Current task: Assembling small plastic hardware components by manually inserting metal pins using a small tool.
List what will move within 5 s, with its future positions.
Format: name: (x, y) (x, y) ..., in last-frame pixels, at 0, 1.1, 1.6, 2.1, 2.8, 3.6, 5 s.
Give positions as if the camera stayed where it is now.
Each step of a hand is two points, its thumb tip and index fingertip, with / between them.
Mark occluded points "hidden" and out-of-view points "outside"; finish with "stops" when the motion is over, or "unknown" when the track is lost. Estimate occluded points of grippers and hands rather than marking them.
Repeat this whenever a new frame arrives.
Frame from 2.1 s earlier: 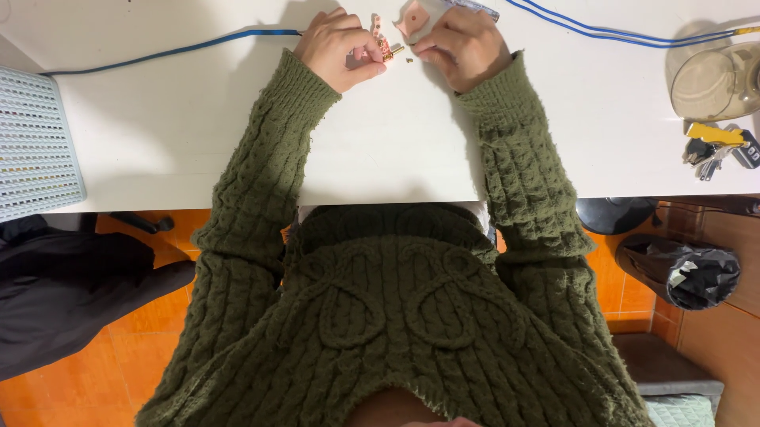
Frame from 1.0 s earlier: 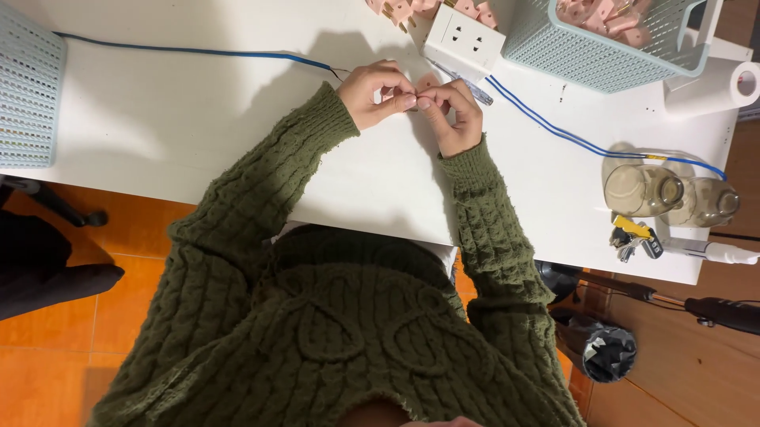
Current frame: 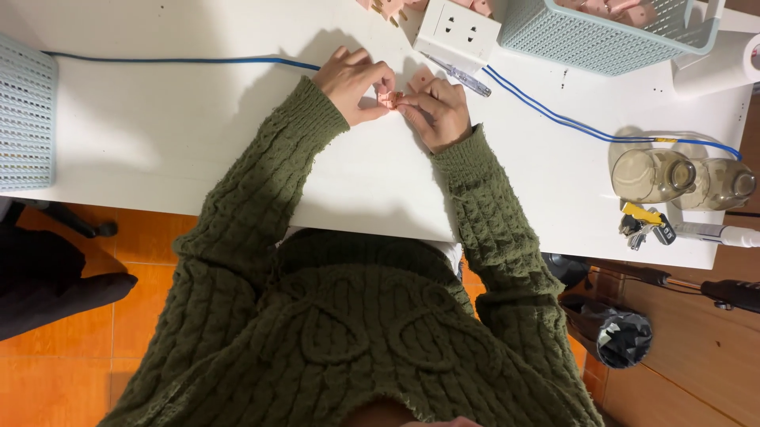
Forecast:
left hand: (387, 110)/(386, 88) (388, 107)/(387, 89) (388, 105)/(388, 87) (387, 106)/(388, 86) (391, 107)/(395, 81) (397, 84)/(399, 64) (402, 89)/(398, 90)
right hand: (399, 108)/(399, 98) (398, 107)/(401, 97) (402, 101)/(404, 93) (399, 104)/(402, 97) (395, 109)/(414, 98) (403, 113)/(412, 86) (422, 83)/(428, 88)

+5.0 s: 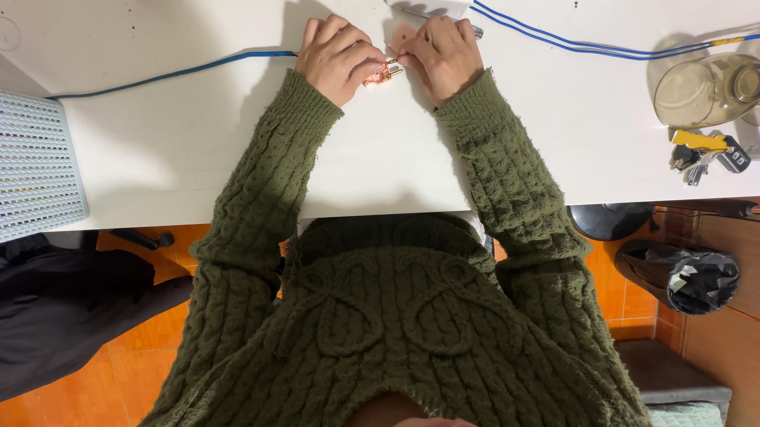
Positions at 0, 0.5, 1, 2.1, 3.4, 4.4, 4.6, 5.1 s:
left hand: (381, 58)/(377, 61) (380, 60)/(377, 64) (379, 61)/(381, 66) (384, 87)/(373, 70) (384, 86)/(374, 44) (383, 86)/(377, 65) (385, 83)/(378, 66) (386, 83)/(386, 66)
right hand: (400, 47)/(409, 51) (396, 51)/(403, 52) (392, 54)/(400, 57) (383, 69)/(386, 58) (381, 66)/(382, 57) (397, 64)/(400, 51) (394, 67)/(401, 56) (393, 69)/(400, 59)

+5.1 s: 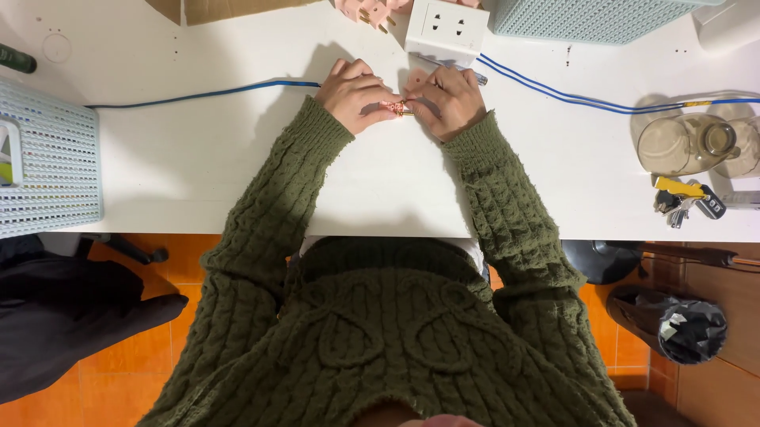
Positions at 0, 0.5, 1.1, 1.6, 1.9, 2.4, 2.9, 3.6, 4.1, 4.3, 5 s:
small pink plastic retainer strip: hidden (379, 80) (389, 94) (396, 95) (391, 97) stops
left hand: (398, 114)/(399, 99) (371, 87)/(377, 67) (388, 101)/(389, 86) (394, 106)/(397, 90) (393, 105)/(393, 89) (391, 106)/(390, 89) (395, 110)/(394, 95) (398, 114)/(397, 96) (399, 114)/(399, 98) (398, 113)/(398, 97) (395, 107)/(397, 94)
right hand: (405, 103)/(412, 95) (397, 121)/(404, 92) (397, 118)/(404, 94) (397, 115)/(406, 87) (400, 113)/(404, 90) (404, 109)/(395, 99) (404, 107)/(411, 100) (411, 107)/(416, 105) (408, 109)/(414, 112) (408, 108)/(413, 108) (410, 103)/(413, 103)

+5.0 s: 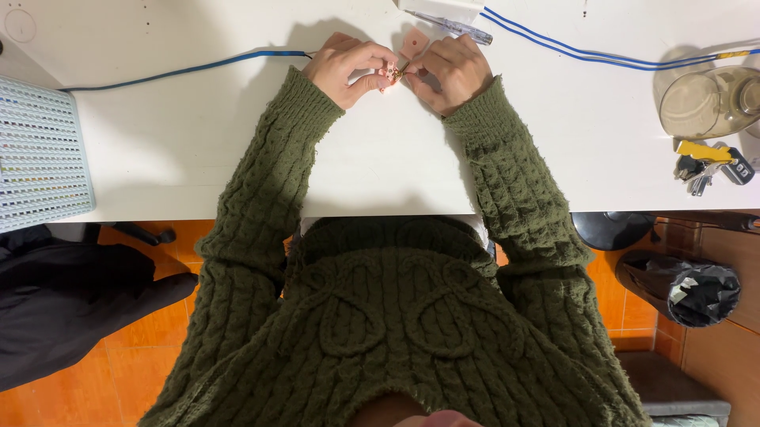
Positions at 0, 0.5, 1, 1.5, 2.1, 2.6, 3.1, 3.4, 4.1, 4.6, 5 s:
small pink plastic retainer strip: (388, 70) (375, 62) (367, 63) hidden hidden hidden hidden hidden hidden hidden hidden
left hand: (391, 77)/(392, 62) (377, 72)/(376, 57) (369, 73)/(371, 54) (384, 72)/(392, 72) (390, 70)/(388, 68) (390, 56)/(380, 64) (396, 71)/(391, 66) (391, 71)/(395, 69) (392, 77)/(398, 70) (389, 75)/(396, 72) (395, 75)/(388, 75)
right hand: (407, 72)/(411, 71) (408, 71)/(413, 69) (404, 71)/(408, 69) (401, 68)/(409, 62) (397, 57)/(403, 58) (394, 54)/(399, 57) (396, 66)/(405, 59) (398, 66)/(410, 63) stops

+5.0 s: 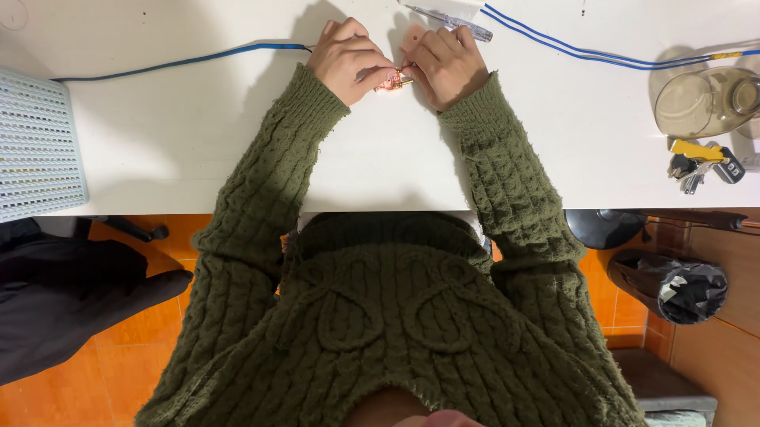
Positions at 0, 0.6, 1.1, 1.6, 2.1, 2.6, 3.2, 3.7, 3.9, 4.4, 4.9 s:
small pink plastic retainer strip: hidden (368, 61) (369, 59) (370, 59) (375, 59) (396, 75) stops
clear-handled tester screwdriver: (454, 23) (454, 23) (454, 23) (454, 23) (454, 23) (454, 23) (454, 23) (453, 26) (449, 30) (452, 36) (429, 40)
left hand: (396, 70)/(388, 71) (373, 60)/(371, 39) (375, 73)/(365, 50) (380, 72)/(364, 51) (379, 70)/(371, 57) (397, 84)/(393, 69) (398, 87)/(392, 73) stops
right hand: (403, 61)/(413, 62) (408, 70)/(412, 57) (394, 92)/(401, 63) (394, 92)/(407, 59) (394, 93)/(393, 72) (398, 94)/(402, 56) (403, 83)/(412, 49) (461, 30)/(466, 20) (455, 30)/(463, 25) (438, 34)/(447, 23) (432, 45)/(436, 13)

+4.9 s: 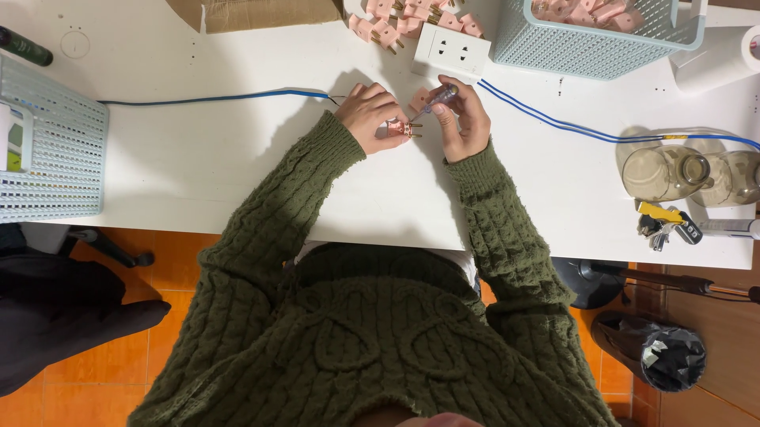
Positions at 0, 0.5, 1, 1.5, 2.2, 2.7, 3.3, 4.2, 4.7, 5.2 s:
clear-handled tester screwdriver: (436, 98) (436, 101) (432, 106) (429, 108) (420, 114) (419, 115) (420, 115) (447, 111) (439, 106) (438, 102)
left hand: (407, 138)/(399, 125) (406, 140)/(397, 127) (405, 140)/(396, 125) (405, 140)/(392, 128) (406, 141)/(393, 128) (402, 140)/(392, 124) (405, 142)/(394, 126) (338, 387)/(470, 287) outside (413, 79)/(424, 65)
right hand: (438, 103)/(442, 79) (437, 105)/(445, 81) (433, 110)/(437, 86) (423, 113)/(431, 87) (418, 115)/(421, 97) (425, 115)/(417, 92) (418, 117)/(419, 96) (433, 98)/(434, 92) (414, 100)/(423, 86) (423, 95)/(418, 80)

